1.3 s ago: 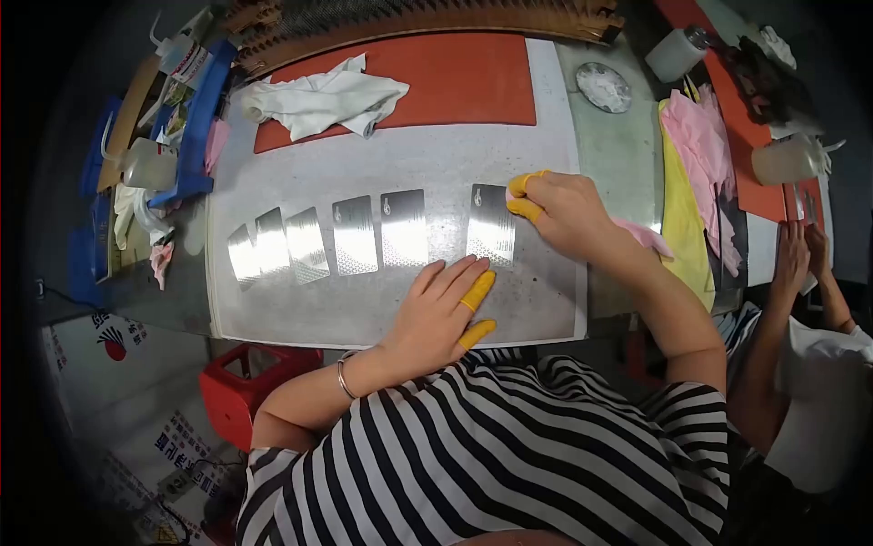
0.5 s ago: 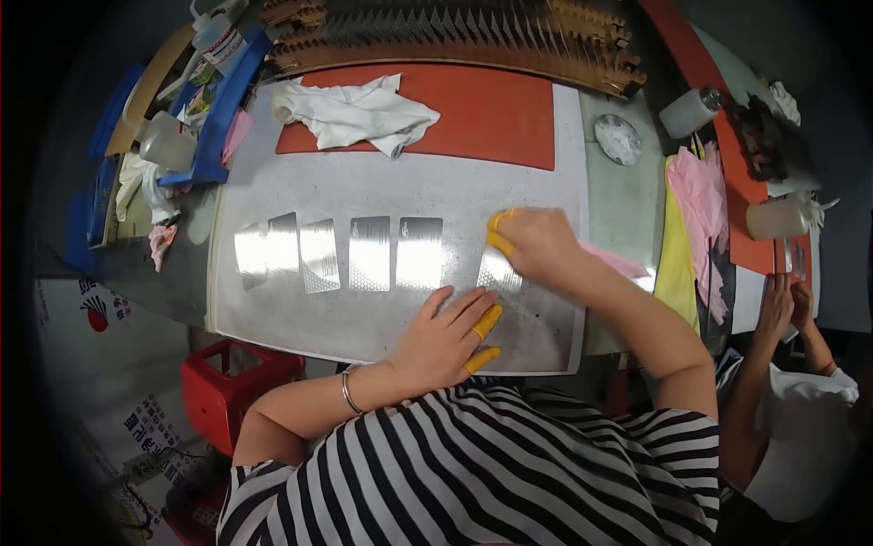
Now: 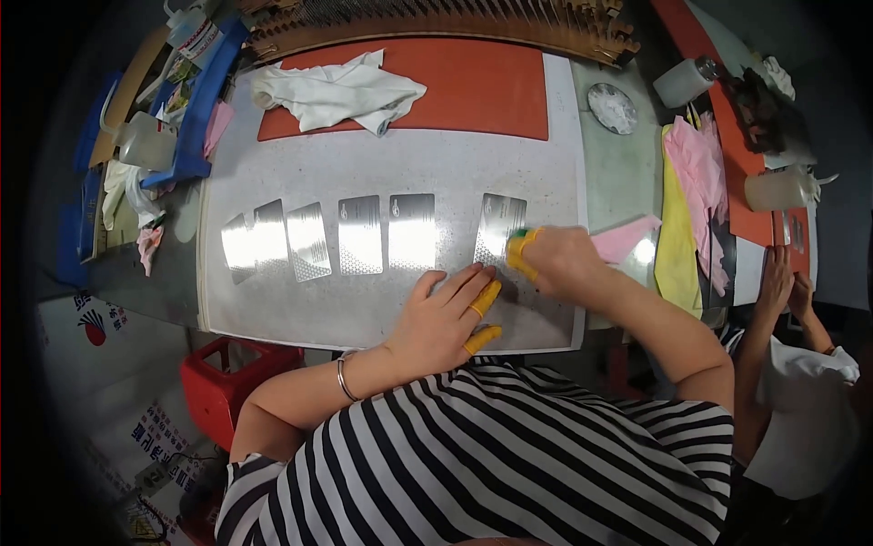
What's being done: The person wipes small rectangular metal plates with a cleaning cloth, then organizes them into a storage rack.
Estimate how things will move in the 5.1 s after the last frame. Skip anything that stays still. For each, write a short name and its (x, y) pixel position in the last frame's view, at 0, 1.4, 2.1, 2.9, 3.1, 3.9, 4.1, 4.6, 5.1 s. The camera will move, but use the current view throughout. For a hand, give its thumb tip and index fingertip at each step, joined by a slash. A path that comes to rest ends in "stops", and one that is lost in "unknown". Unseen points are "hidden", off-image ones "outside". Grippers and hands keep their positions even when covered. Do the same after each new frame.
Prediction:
pink cleaning cloth: (621, 240) (551, 219) (557, 234) (565, 252) (529, 220) (493, 193) (514, 184) (557, 189) (601, 196)
left hand: (491, 328)/(493, 283) (437, 332)/(423, 290) (441, 335)/(427, 293) (415, 337)/(407, 283) (377, 326)/(367, 280) (393, 323)/(374, 285) (394, 323)/(376, 284) (392, 322)/(376, 282) (366, 304)/(363, 266)
right hand: (531, 260)/(528, 257) (452, 232)/(445, 228) (456, 187)/(449, 181) (459, 255)/(457, 246) (413, 217)/(417, 207) (400, 227)/(398, 223) (412, 198)/(407, 190) (401, 196)/(398, 189) (577, 106)/(574, 109)

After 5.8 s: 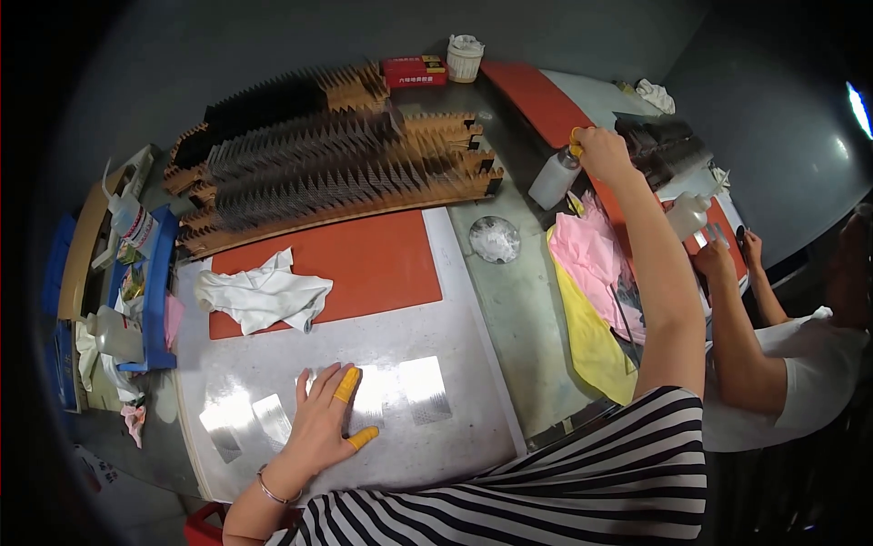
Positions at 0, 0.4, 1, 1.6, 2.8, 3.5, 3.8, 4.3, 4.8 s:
pink cleaning cloth: (580, 216) (609, 168) (541, 231) (422, 336) (349, 361) (355, 365) (363, 376) (427, 419) (382, 392)
rectangular metal plate: (272, 424) (272, 424) (272, 424) (272, 424) (272, 424) (272, 424) (272, 424) (272, 424) (290, 417)
rectangular metal plate: (331, 399) (331, 399) (331, 399) (331, 399) (331, 399) (331, 399) (331, 399) (332, 370) (325, 404)
left hand: (373, 435)/(353, 374) (349, 442)/(318, 384) (296, 458)/(258, 398) (307, 441)/(285, 388) (332, 481)/(308, 459) (329, 479)/(306, 456) (327, 479)/(304, 453) (345, 394)/(317, 334) (309, 436)/(276, 381)
right hand: (582, 149)/(578, 144) (571, 189)/(569, 185) (504, 231)/(504, 225) (398, 330)/(396, 317) (298, 395)/(291, 394) (311, 404)/(305, 401) (312, 414)/(308, 409) (401, 414)/(402, 407) (361, 395)/(361, 391)

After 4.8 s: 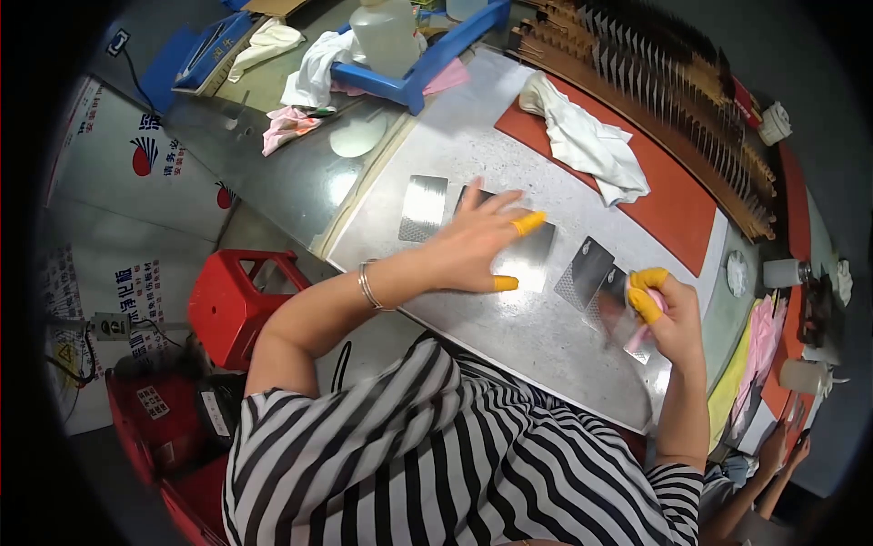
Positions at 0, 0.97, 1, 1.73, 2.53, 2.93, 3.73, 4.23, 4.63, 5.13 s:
pink cleaning cloth: (652, 306) (595, 235) (600, 232) (575, 224) (533, 252) (512, 265) (528, 234) (538, 215) (586, 220) (550, 206)
rectangular metal plate: (468, 202) (468, 202) (468, 202) (468, 202) (462, 213) (474, 257) (487, 255) stops
left hand: (509, 282)/(530, 214) (455, 310)/(449, 256) (456, 311)/(450, 256) (460, 308)/(450, 259) (435, 296)/(426, 243) (405, 285)/(406, 237) (402, 284)/(405, 241) stops
right hand: (633, 294)/(630, 290) (504, 237)/(504, 229) (506, 231)/(506, 224) (491, 217)/(485, 212) (486, 231)/(487, 221) (481, 219)/(491, 216) (452, 202)/(447, 193) (449, 236)/(448, 231) (469, 195)/(468, 187) (446, 208)/(443, 200)

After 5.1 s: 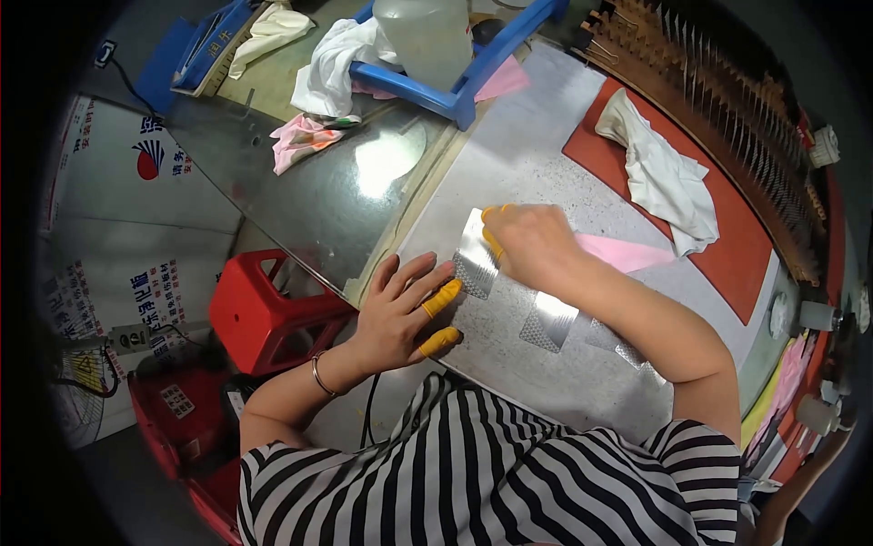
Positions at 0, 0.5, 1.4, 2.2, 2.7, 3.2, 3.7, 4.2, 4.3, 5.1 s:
pink cleaning cloth: (621, 254) (640, 254) (614, 414) (728, 402) (726, 402) stops
rectangular metal plate: (603, 336) (603, 336) (603, 336) (603, 336) (603, 336) (603, 336) (613, 316) (630, 322) stops
rectangular metal plate: hidden hidden (696, 381) (696, 381) (696, 381) (696, 381) (696, 381) (696, 381) (690, 386) (705, 405)
left hand: (452, 333)/(455, 290) (454, 329)/(455, 286) (442, 305)/(431, 248) (402, 221)/(396, 194) (400, 223)/(397, 196) (584, 355)/(624, 263) (584, 346)/(629, 270) (664, 413)/(719, 344) (666, 402)/(716, 341) (690, 425)/(738, 384)
right hand: (504, 246)/(500, 236) (522, 244)/(519, 235) (587, 427)/(592, 415) (736, 363)/(734, 360) (734, 366)/(731, 361) (735, 364)/(733, 357) (735, 364)/(733, 358) (735, 359)/(733, 352) stops

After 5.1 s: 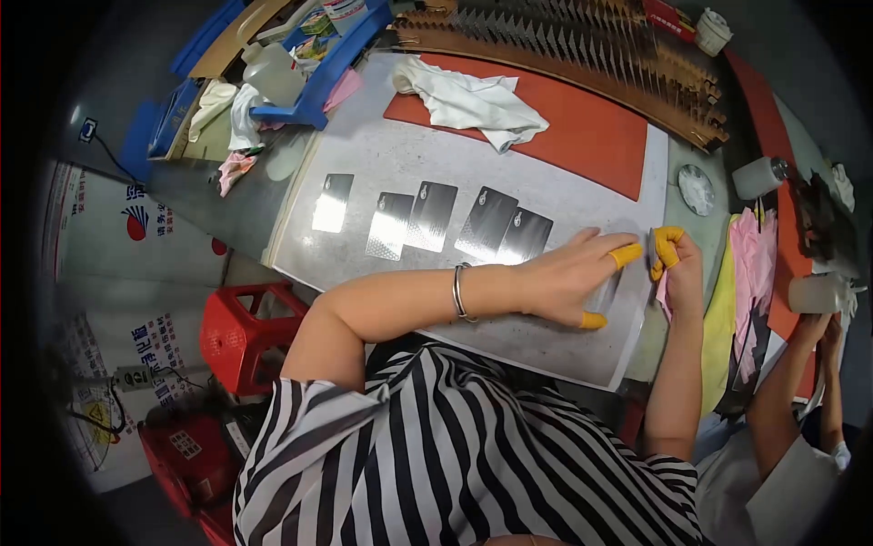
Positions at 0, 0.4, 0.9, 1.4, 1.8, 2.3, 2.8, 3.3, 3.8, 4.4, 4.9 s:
pink cleaning cloth: (663, 289) (659, 285) (656, 289) (656, 286) (661, 289) (664, 288) (669, 286) (672, 290) (692, 298) hidden hidden
rectangular metal plate: (333, 202) (333, 202) (333, 202) (333, 202) (333, 202) (333, 202) (333, 202) (337, 213) (313, 209) (331, 194) (331, 194)
rectangular metal plate: (389, 225) (389, 225) (389, 225) (389, 225) (389, 225) (389, 225) (388, 233) (376, 208) stops
rectangular metal plate: (524, 240) (531, 255) stops
left hand: (602, 321)/(638, 253) (519, 290)/(549, 221) (478, 275)/(514, 189) (478, 274)/(508, 199) (432, 258)/(456, 183) (400, 269)/(426, 190) (380, 266)/(401, 199) (349, 247)/(357, 168) (331, 233)/(332, 171) (314, 213)/(302, 175) (313, 212)/(305, 178)
right hand: (656, 240)/(652, 236) (647, 232)/(643, 233) (647, 236)/(644, 237) (650, 236)/(646, 235) (658, 236)/(655, 232) (665, 231)/(661, 229) (672, 233)/(667, 231) (676, 234)/(671, 232) (716, 223)/(712, 219) (786, 170)/(787, 165) (784, 172)/(783, 165)

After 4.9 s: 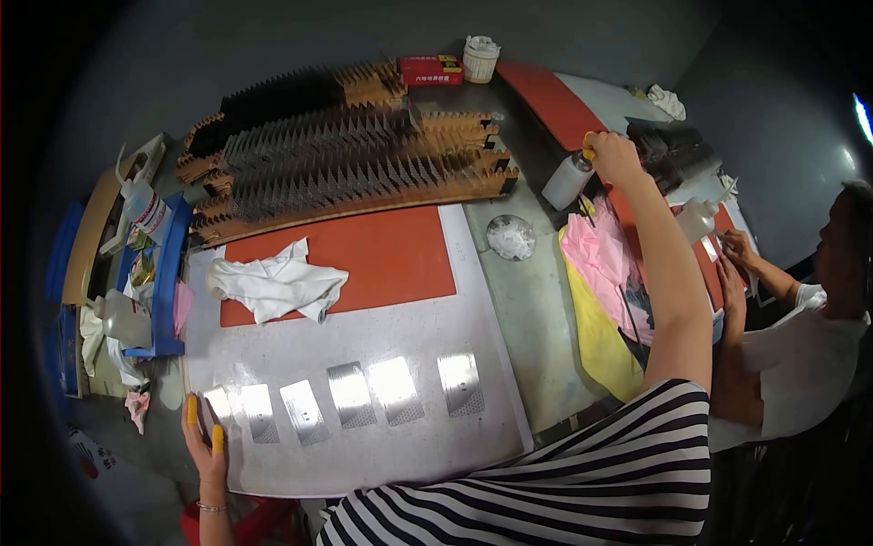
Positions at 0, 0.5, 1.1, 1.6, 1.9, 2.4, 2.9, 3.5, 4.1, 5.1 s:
pink cleaning cloth: hidden hidden hidden hidden (471, 362) (544, 355) (523, 333) (503, 332) (464, 318) (460, 335)
left hand: (217, 427)/(194, 399) (200, 426)/(178, 404) (299, 455)/(265, 412) (450, 465)/(449, 430) (473, 461)/(461, 421) (480, 461)/(459, 423) (480, 465)/(459, 424) (453, 459)/(431, 418) (457, 460)/(428, 426) (415, 466)/(386, 430)
right hand: (596, 152)/(592, 146) (527, 229)/(530, 223) (525, 223)/(520, 218) (549, 229)/(549, 224) (479, 371)/(478, 359) (464, 378)/(461, 376) (456, 372)/(454, 370) (405, 362)/(408, 348) (386, 356)/(379, 351) (364, 362)/(364, 350)

